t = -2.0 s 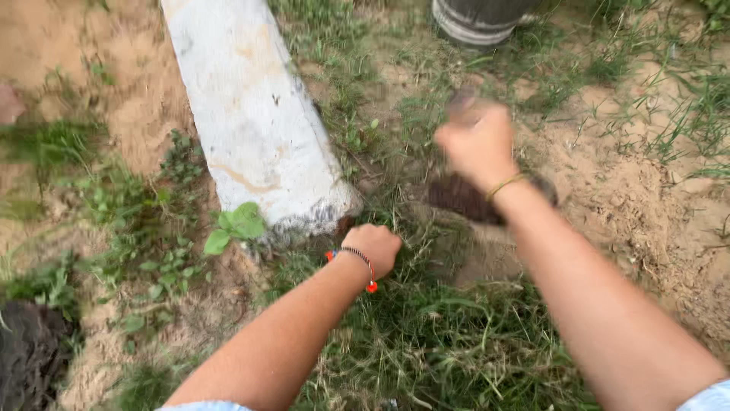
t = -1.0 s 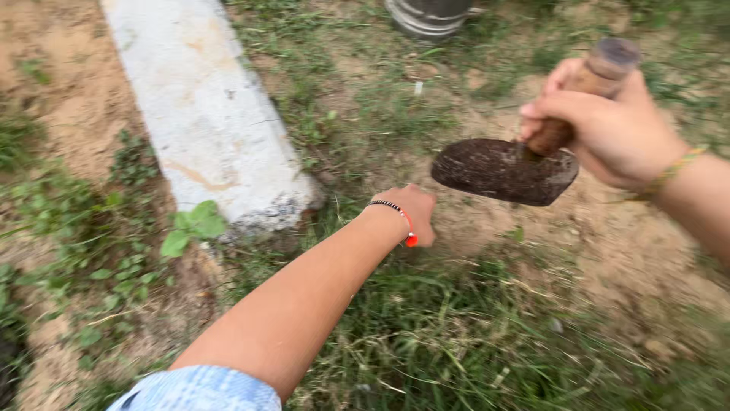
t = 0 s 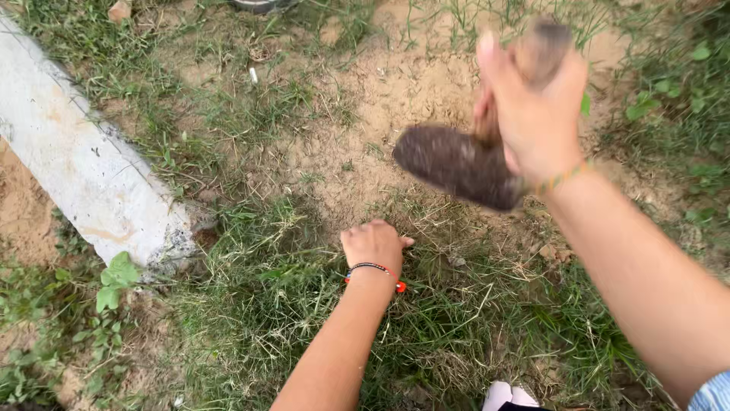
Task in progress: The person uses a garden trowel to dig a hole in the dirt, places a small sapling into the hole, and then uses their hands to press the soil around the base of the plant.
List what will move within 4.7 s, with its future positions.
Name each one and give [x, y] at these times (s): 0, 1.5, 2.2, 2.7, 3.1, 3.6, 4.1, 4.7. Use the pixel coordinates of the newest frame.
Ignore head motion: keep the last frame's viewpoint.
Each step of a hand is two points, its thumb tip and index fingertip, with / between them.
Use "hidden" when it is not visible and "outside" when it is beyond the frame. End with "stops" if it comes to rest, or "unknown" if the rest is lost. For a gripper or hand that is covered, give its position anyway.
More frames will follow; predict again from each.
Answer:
rusty hand hoe with wooden handle: [481, 151] [429, 180] [416, 182] [428, 126] [424, 180] [435, 182] [425, 177] [403, 186]
left hand: [410, 245]/[374, 239] [378, 272]/[374, 279] [376, 273]/[372, 280] [386, 268]/[375, 274] [389, 268]/[375, 267] [400, 249]/[362, 219] [371, 271]/[373, 278] [394, 263]/[359, 272]
right hand: [483, 45]/[492, 58] [422, 124]/[435, 136] [420, 134]/[432, 144] [445, 106]/[440, 128] [414, 155]/[427, 153] [459, 115]/[466, 138] [479, 125]/[488, 139] [457, 131]/[466, 147]

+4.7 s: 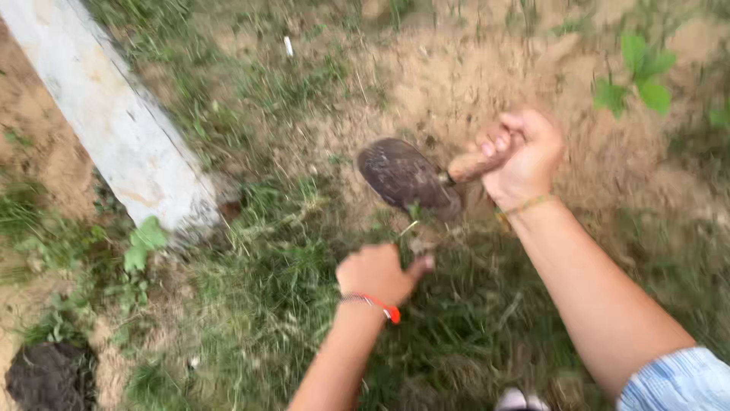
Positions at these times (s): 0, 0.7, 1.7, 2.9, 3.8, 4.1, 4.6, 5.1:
rusty hand hoe with wooden handle: [437, 178] [412, 187] [505, 172] [501, 222] [487, 226] [529, 192] [482, 222] [429, 165]
left hand: [425, 261]/[385, 267] [378, 265]/[377, 268] [437, 252]/[438, 229] [408, 306]/[407, 304] [334, 329]/[329, 330] [400, 266]/[390, 238] [365, 285]/[360, 276] [360, 286]/[361, 280]
right hand: [508, 112]/[519, 133] [473, 132]/[482, 146] [655, 103]/[649, 123] [561, 158]/[577, 180] [605, 176]/[603, 202] [676, 138]/[671, 164] [567, 167]/[575, 189] [553, 106]/[542, 138]

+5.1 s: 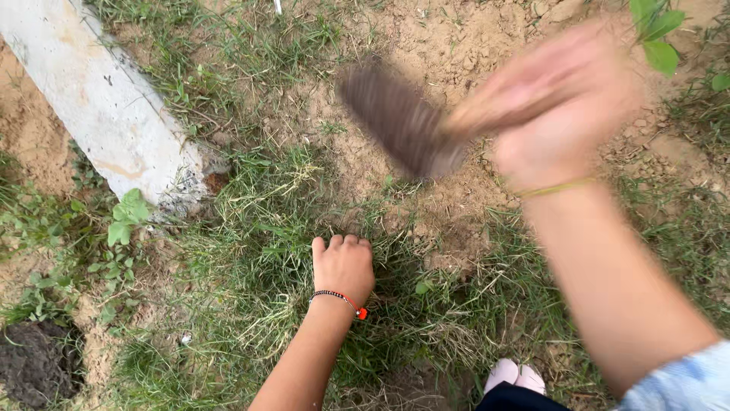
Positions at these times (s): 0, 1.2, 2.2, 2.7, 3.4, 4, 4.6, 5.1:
rusty hand hoe with wooden handle: [436, 129] [380, 151] [501, 138] [515, 180] [451, 178] [485, 182] [476, 149] [552, 163]
left hand: [357, 259]/[359, 254] [357, 266]/[362, 261] [382, 254]/[385, 236] [415, 250]/[409, 239] [390, 269]/[390, 266] [383, 267]/[374, 262] [377, 282]/[375, 284] [387, 272]/[381, 255]
right hand: [574, 62]/[561, 98] [464, 70]/[470, 97] [639, 66]/[641, 86] [630, 111]/[638, 139] [515, 106]/[523, 119] [582, 118]/[578, 146] [619, 83]/[617, 103] outside

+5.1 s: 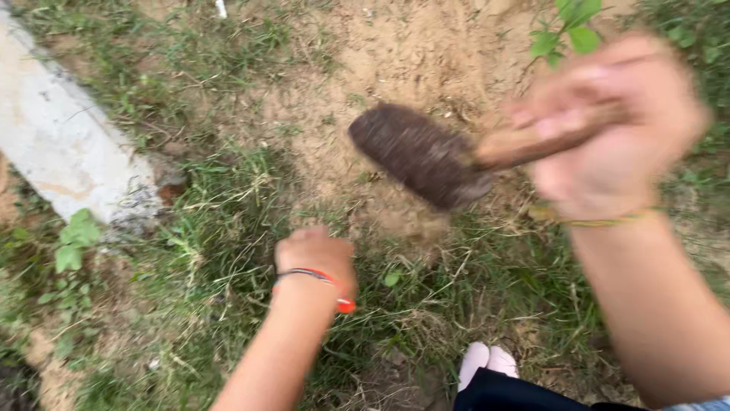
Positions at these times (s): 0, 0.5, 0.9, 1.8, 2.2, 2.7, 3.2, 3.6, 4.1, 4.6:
rusty hand hoe with wooden handle: [462, 156] [588, 160] [521, 191] [535, 183] [480, 224] [463, 194] [416, 222] [427, 234] [408, 85] [480, 85]
left hand: [339, 278]/[333, 262] [478, 269]/[492, 229] [431, 291]/[431, 283] [413, 306]/[414, 300] [401, 317]/[396, 313] [385, 334]/[370, 322] [356, 309]/[360, 300] [338, 202]/[337, 192] [341, 142]/[343, 132] [351, 90]/[347, 90]
right hand: [604, 80]/[600, 110] outside [655, 122]/[658, 152] [686, 121]/[686, 152] [584, 171]/[586, 181] [534, 161]/[532, 173] [475, 181]/[482, 180] [431, 266]/[465, 276] [351, 132]/[366, 145] [412, 115]/[449, 119]

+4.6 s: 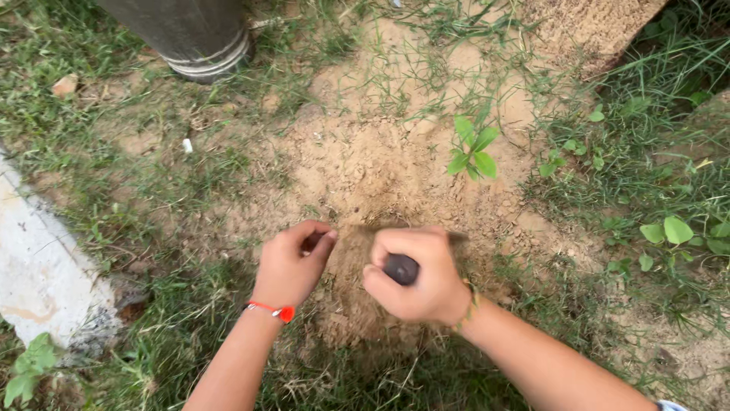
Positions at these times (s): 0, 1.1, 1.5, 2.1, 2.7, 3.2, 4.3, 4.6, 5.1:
rusty hand hoe with wooden handle: [407, 251] [641, 204] [688, 114] [669, 173] [663, 181] outside [691, 105] outside outside
left hand: [332, 238]/[329, 236] [403, 221]/[412, 200] [391, 129]/[396, 125] [497, 62]/[487, 53] [465, 121]/[456, 111] [575, 165]/[569, 161] [585, 182]/[583, 187] [585, 181]/[583, 185] [581, 184]/[578, 189]
right hand: [367, 267]/[390, 270] outside [716, 76]/outside [677, 155]/[694, 164] [672, 145]/[685, 152] outside [707, 52]/[720, 55] outside outside

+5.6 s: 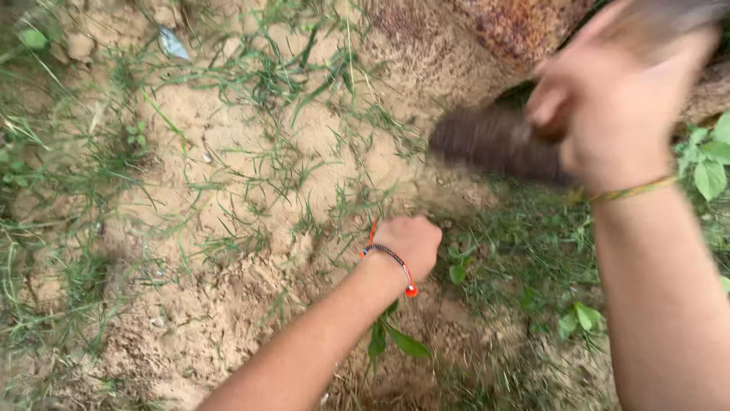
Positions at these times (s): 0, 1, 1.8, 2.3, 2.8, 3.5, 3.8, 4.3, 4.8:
rusty hand hoe with wooden handle: [534, 137] [490, 165] [460, 170] [455, 176] [395, 177] [371, 151] [370, 196] [392, 205] [407, 204]
left hand: [420, 246]/[420, 244] [410, 256]/[409, 255] [396, 242]/[390, 202] [344, 209]/[340, 211] [328, 235]/[324, 240] [327, 254]/[323, 261] [331, 269]/[328, 269] [335, 234]/[342, 232] [340, 220]/[344, 236]
right hand: [549, 60]/[570, 62] [483, 86]/[484, 96] [463, 131]/[482, 137] [468, 115]/[486, 131] [390, 92]/[403, 101] [350, 70]/[362, 76] [353, 129]/[359, 135] [362, 149]/[369, 155] [386, 151]/[390, 153]

